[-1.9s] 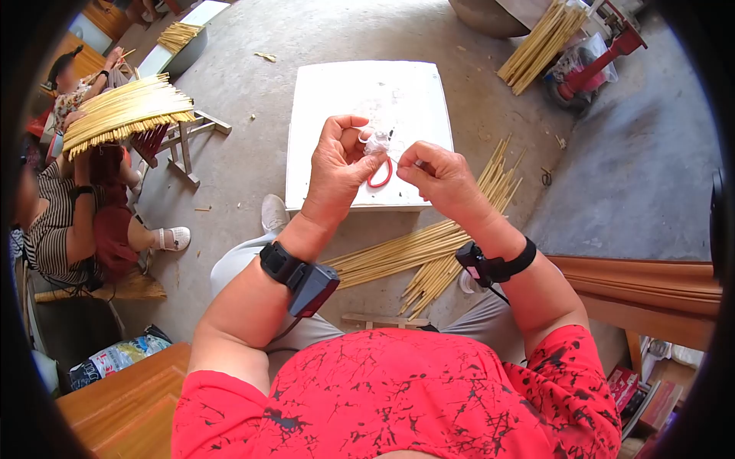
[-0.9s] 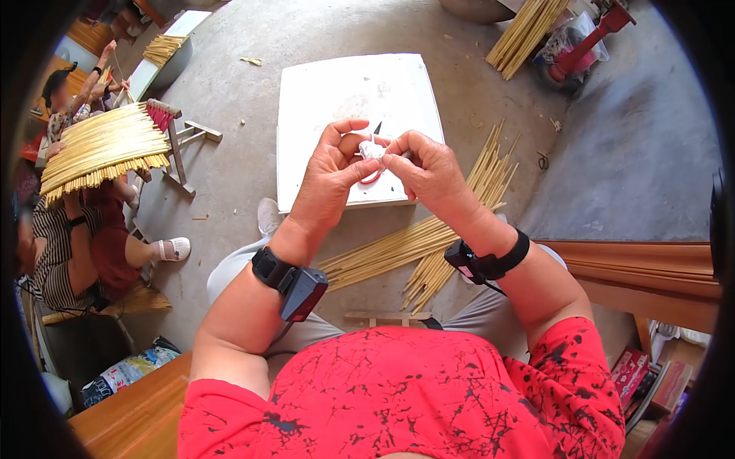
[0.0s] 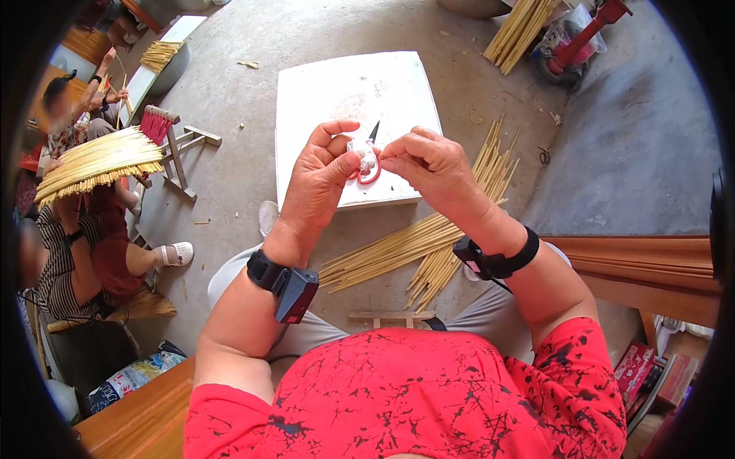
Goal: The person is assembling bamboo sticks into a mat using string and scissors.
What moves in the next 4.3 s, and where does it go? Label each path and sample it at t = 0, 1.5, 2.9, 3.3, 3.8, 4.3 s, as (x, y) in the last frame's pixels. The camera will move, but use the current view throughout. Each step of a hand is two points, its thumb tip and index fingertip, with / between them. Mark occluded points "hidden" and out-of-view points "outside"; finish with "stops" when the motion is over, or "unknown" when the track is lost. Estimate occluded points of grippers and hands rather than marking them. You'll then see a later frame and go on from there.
small bundle of white string: (362, 154) (367, 159) (355, 184) (342, 187) (344, 195) hidden
left hand: (357, 147)/(356, 122) (371, 161)/(366, 123) (370, 190)/(366, 181) (328, 174)/(314, 166) (332, 175)/(320, 159) (395, 164)/(402, 141)
right hand: (387, 162)/(387, 154) (387, 149)/(388, 147) (470, 109)/(467, 124) (450, 112)/(449, 126) (493, 94)/(480, 102) (406, 152)/(413, 149)

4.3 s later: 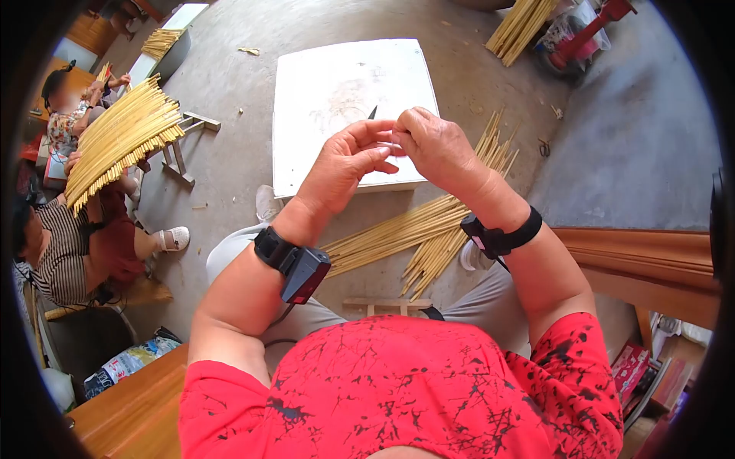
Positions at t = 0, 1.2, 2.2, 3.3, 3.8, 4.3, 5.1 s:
left hand: (384, 140)/(392, 119) (351, 120)/(355, 121) (366, 135)/(367, 134) (346, 122)/(347, 124) stops
right hand: (396, 129)/(403, 127) (366, 129)/(373, 130) (370, 124)/(382, 129) (356, 141)/(359, 142) stops

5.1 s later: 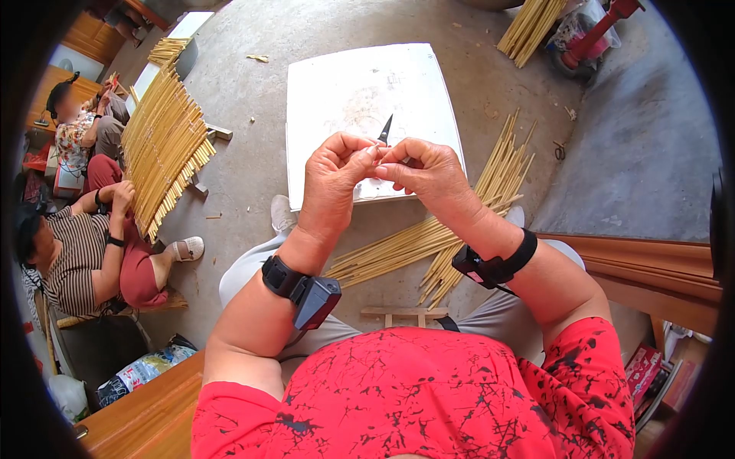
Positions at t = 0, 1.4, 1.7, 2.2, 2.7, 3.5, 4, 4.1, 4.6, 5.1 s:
right hand: (380, 164)/(385, 164) (394, 146)/(395, 154) (385, 161)/(382, 164) (382, 169)/(383, 169) (382, 169)/(382, 170) (381, 170)/(384, 170) (382, 171)/(384, 168) (382, 171)/(384, 168) (383, 170)/(383, 167) (448, 130)/(441, 128)

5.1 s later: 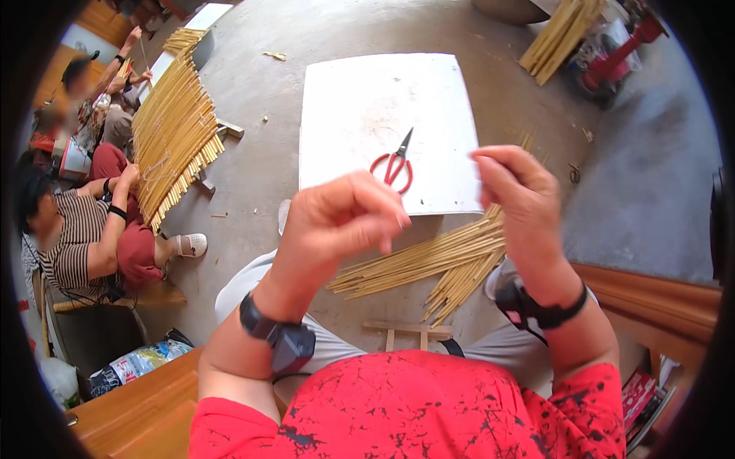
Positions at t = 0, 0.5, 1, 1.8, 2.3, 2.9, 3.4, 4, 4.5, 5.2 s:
thin metal needle: hidden (532, 161) (508, 175) (465, 184) (434, 191) (463, 184) (464, 194) (463, 199) stops
left hand: (392, 218)/(397, 218) (336, 271)/(372, 284) (356, 290)/(384, 303) (404, 212)/(402, 210) (427, 206)/(426, 205) (454, 202)/(456, 200) (452, 185)/(452, 190) (456, 195)/(457, 197) stops
right hand: (481, 161)/(473, 156) (528, 167)/(520, 166) (503, 188)/(497, 184) (466, 203)/(460, 186) (441, 211)/(442, 197) (470, 195)/(481, 201) (465, 210)/(463, 208) (462, 217)/(460, 212) stops

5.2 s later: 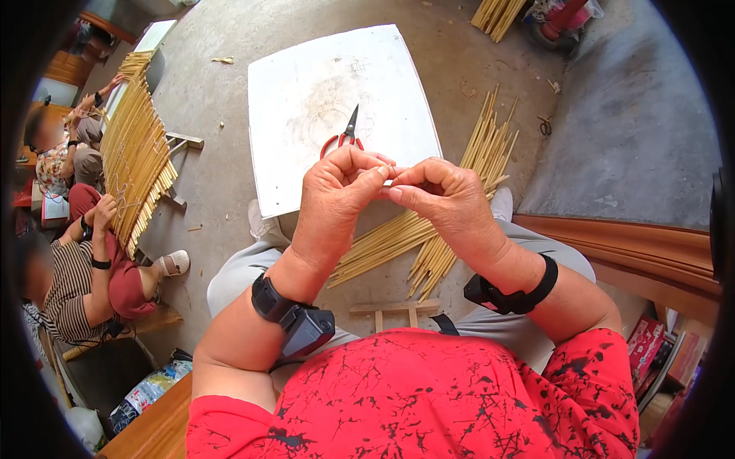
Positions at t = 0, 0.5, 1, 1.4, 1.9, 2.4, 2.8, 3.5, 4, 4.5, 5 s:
thin metal needle: (394, 170) (393, 170) (393, 171) (394, 172) (400, 151) (408, 149) (407, 143) (392, 164) hidden hidden hidden
right hand: (395, 189)/(397, 184) (393, 190)/(397, 185) (393, 191)/(397, 185) (393, 191)/(397, 185) (401, 174)/(401, 167) (410, 165)/(421, 172) (405, 161)/(410, 169) (393, 181)/(393, 177) (393, 185)/(394, 181) stops

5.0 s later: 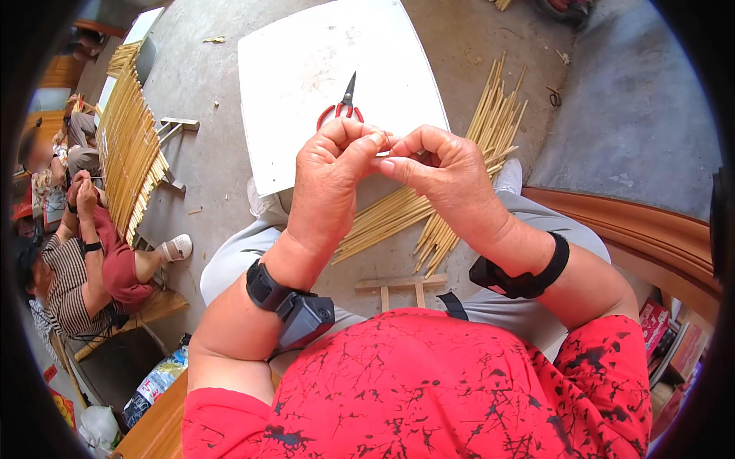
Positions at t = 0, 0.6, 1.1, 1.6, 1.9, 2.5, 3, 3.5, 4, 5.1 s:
right hand: (388, 161)/(392, 158) (384, 163)/(393, 160) (385, 163)/(392, 160) (384, 163)/(393, 160) (384, 164)/(393, 159) (385, 164)/(396, 159) (385, 166)/(401, 161) (389, 159)/(396, 156) (394, 131)/(398, 127) (409, 168)/(424, 165)

